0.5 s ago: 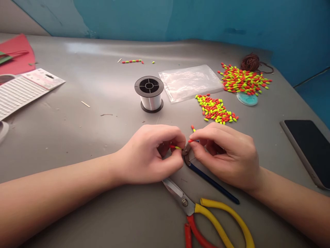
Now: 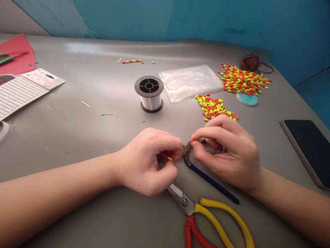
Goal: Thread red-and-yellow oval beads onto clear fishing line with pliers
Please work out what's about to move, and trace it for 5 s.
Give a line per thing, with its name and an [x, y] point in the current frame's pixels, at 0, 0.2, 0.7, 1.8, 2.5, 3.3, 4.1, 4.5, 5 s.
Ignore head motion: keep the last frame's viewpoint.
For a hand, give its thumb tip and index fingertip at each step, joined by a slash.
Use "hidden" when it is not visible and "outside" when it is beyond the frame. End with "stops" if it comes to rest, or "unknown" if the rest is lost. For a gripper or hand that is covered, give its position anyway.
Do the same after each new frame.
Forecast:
fishing line strung with red-and-yellow beads: [193, 141] [194, 141] [195, 137] [191, 136] [190, 139] [198, 137] [216, 136] [211, 137] [199, 141]
left hand: [166, 165]/[167, 165] [166, 166]/[167, 165] [180, 143]/[184, 141] [178, 140]/[183, 138] [173, 141]/[178, 143] [171, 140]/[170, 145] [171, 139]/[168, 144] [175, 138]/[172, 141] [175, 142]/[179, 144]
right hand: [197, 140]/[193, 142] [197, 139]/[195, 142] [200, 140]/[198, 139] [193, 137]/[189, 136] [192, 140]/[189, 139] [198, 137]/[196, 136] [211, 135]/[212, 135] [206, 138]/[206, 137] [191, 139]/[185, 138]

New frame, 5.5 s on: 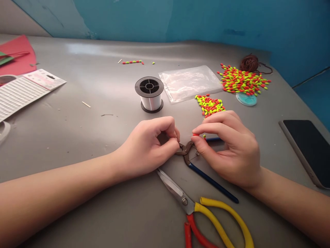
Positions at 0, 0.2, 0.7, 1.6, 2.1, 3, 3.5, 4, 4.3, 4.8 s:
fishing line strung with red-and-yellow beads: [201, 136] [204, 132] [218, 129] [217, 127] [230, 161] hidden outside outside outside outside
scissors with red and yellow handles: [201, 214] [201, 214] [201, 214] [201, 214] [201, 214] [201, 214] [201, 214] [197, 229] [197, 245] outside
left hand: [171, 141]/[173, 145] [172, 139]/[172, 143] [171, 138]/[171, 141] [172, 134]/[175, 134] [160, 131]/[165, 126] outside outside outside outside unknown
right hand: [198, 135]/[194, 137] [202, 132]/[201, 133] [213, 129]/[214, 127] [211, 127]/[211, 125] [209, 124]/[206, 142] unknown

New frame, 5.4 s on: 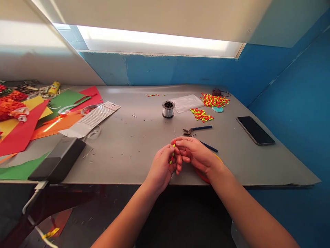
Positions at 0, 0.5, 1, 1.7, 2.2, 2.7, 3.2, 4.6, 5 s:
fishing line strung with red-and-yellow beads: [173, 152] [172, 153] [173, 153] [173, 150] [174, 149] [175, 148] [176, 144] stops

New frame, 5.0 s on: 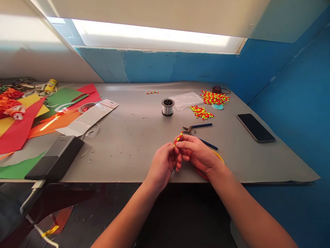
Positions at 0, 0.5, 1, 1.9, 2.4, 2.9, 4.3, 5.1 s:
left hand: [175, 145]/[178, 155] [176, 145]/[180, 152] [175, 144]/[177, 155] [176, 145]/[177, 155] [176, 148]/[175, 158] [178, 148]/[178, 154] [182, 147]/[179, 156] [181, 144]/[179, 152]
right hand: [175, 145]/[176, 144] [174, 147]/[172, 147] [175, 146]/[175, 146] [176, 147]/[174, 145] [180, 135]/[178, 141] [178, 138]/[181, 146] [177, 139]/[179, 144] [176, 140]/[177, 145]

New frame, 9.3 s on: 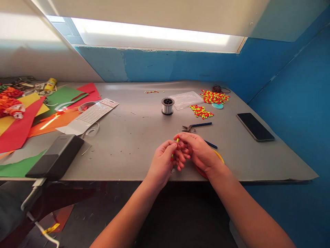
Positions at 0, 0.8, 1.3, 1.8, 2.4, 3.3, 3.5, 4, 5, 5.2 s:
scissors with red and yellow handles: [210, 161] [210, 161] [199, 154] [202, 153] [208, 159] [199, 155] [196, 153] stops
right hand: [178, 135]/[176, 140] [180, 134]/[175, 136] [204, 165]/[203, 158] [204, 159]/[214, 161] [212, 160]/[211, 172] [202, 146]/[200, 166] [199, 146]/[197, 166] [198, 145]/[194, 164] [193, 144]/[195, 164] [193, 146]/[195, 162]

